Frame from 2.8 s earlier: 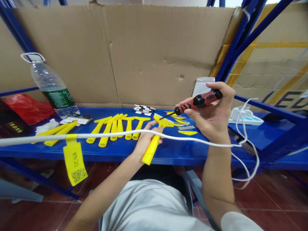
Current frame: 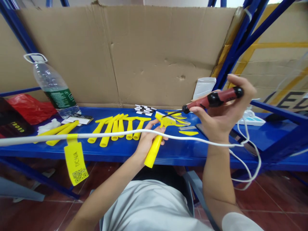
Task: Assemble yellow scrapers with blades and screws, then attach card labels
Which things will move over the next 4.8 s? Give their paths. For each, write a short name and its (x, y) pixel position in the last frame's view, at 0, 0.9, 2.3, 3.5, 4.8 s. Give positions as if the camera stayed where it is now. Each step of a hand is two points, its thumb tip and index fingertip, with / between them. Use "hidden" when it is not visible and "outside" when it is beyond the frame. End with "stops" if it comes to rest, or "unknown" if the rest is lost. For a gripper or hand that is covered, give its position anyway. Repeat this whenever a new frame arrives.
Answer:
red and black screwdriver: hidden (180, 125) (163, 126) hidden hidden
yellow scraper with blade: (157, 139) (134, 125) (116, 121) (127, 121) (132, 124)
black and white card label: hidden hidden hidden (151, 114) (157, 112)
left hand: (166, 127)/(160, 121) (139, 114)/(131, 107) (120, 104)/(114, 103) (130, 106)/(126, 103) (136, 108)/(135, 104)

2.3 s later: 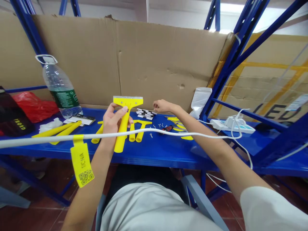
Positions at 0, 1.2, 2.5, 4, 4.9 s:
yellow scraper with blade: (124, 122) (134, 123) (137, 126) (120, 115) (135, 118)
black and white card label: hidden (155, 117) (161, 116) (154, 128) (153, 142)
left hand: (129, 106)/(123, 106) (138, 109)/(133, 107) (143, 111)/(141, 107) (112, 100)/(112, 99) (130, 107)/(126, 104)
right hand: (154, 111)/(153, 109) (160, 121)/(163, 119) (161, 119)/(172, 111) (158, 129)/(157, 119) (155, 137)/(149, 125)

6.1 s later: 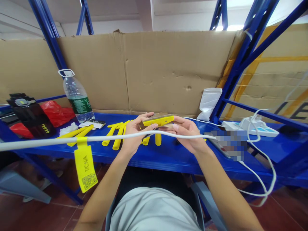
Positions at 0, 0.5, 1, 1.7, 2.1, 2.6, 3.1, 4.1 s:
yellow scraper with blade: (158, 128) (160, 133) (166, 143) (164, 140) (164, 133) (165, 128) (162, 127) (158, 131)
black and white card label: (156, 127) (156, 130) (160, 126) (159, 124) (154, 117) (154, 117) (153, 111) (148, 114)
left hand: (159, 125)/(154, 123) (161, 128)/(155, 124) (153, 116)/(158, 124) (160, 125)/(156, 119) (151, 118)/(146, 113) (163, 129)/(155, 117) (153, 117)/(151, 113) (157, 120)/(161, 117)
right hand: (170, 126)/(164, 118) (165, 126)/(165, 124) (166, 120)/(168, 122) (164, 122)/(171, 117) (155, 137)/(152, 121) (162, 130)/(155, 113) (159, 134)/(155, 114) (158, 138)/(149, 118)

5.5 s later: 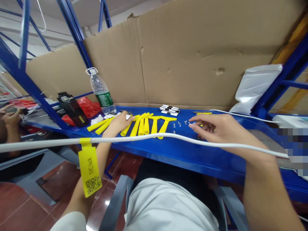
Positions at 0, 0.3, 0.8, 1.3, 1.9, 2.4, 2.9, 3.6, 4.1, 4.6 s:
yellow scraper handle: (127, 128) (131, 124) (128, 113) hidden (166, 120) (166, 126) (168, 130) (168, 139) (165, 143) (164, 144)
metal blade: hidden hidden hidden hidden hidden (222, 136) (219, 130) (222, 105) (190, 122) (187, 129)
left hand: (132, 118)/(128, 115) (132, 121)/(131, 118) (128, 115)/(125, 109) (161, 107)/(158, 107) (170, 112)/(167, 114) (176, 114)/(173, 117) (184, 120)/(178, 120) (189, 129)/(180, 135) (187, 128)/(182, 138) (189, 131)/(182, 139)
right hand: (190, 125)/(188, 124) (193, 126)/(190, 124) (214, 123)/(210, 122) (226, 131)/(215, 133) (226, 134)/(219, 136) (225, 137)/(220, 136) (220, 127)/(222, 131) (222, 103)/(223, 98) (190, 122)/(187, 120) (184, 127)/(182, 126)

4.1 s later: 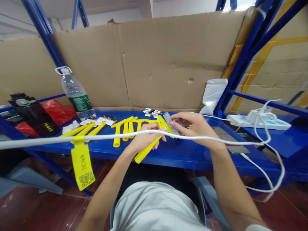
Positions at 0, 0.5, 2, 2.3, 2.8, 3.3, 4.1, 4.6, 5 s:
metal blade: (170, 123) (169, 130) (164, 126) (164, 124) (156, 118) (156, 118) (158, 119) (163, 124) (162, 125)
yellow blade cover plate: (204, 139) (204, 139) (204, 139) (204, 139) (204, 139) (194, 146) (203, 105) (194, 100) (167, 115)
left hand: (169, 129)/(164, 138) (170, 131)/(165, 139) (169, 128)/(163, 140) (165, 122)/(160, 134) (158, 116)/(155, 127) (158, 116)/(155, 127) (160, 118)/(157, 128) (164, 121)/(159, 133) (166, 124)/(160, 135)
right hand: (170, 123)/(168, 122) (166, 128)/(164, 127) (165, 130)/(169, 134) (176, 120)/(177, 124) unknown

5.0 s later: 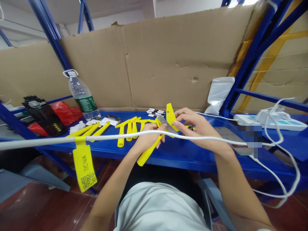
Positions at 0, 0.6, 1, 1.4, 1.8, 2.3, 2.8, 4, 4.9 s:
metal blade: (166, 125) (161, 119) (163, 118) (166, 117) (166, 118) stops
yellow blade cover plate: (171, 116) (166, 121) (165, 120) (164, 123) (164, 122) (164, 124) stops
left hand: (170, 124)/(164, 135) (171, 125)/(164, 135) (171, 129)/(164, 134) (169, 126)/(165, 135) (170, 126)/(165, 135) (173, 131)/(166, 138) (174, 134)/(171, 138) (171, 127)/(167, 133) (172, 129)/(168, 134)
right hand: (172, 123)/(174, 128) (167, 126)/(168, 131) (169, 126)/(171, 130) (168, 127)/(172, 130) (169, 127)/(173, 130) (168, 127)/(170, 120) (169, 124)/(168, 124) stops

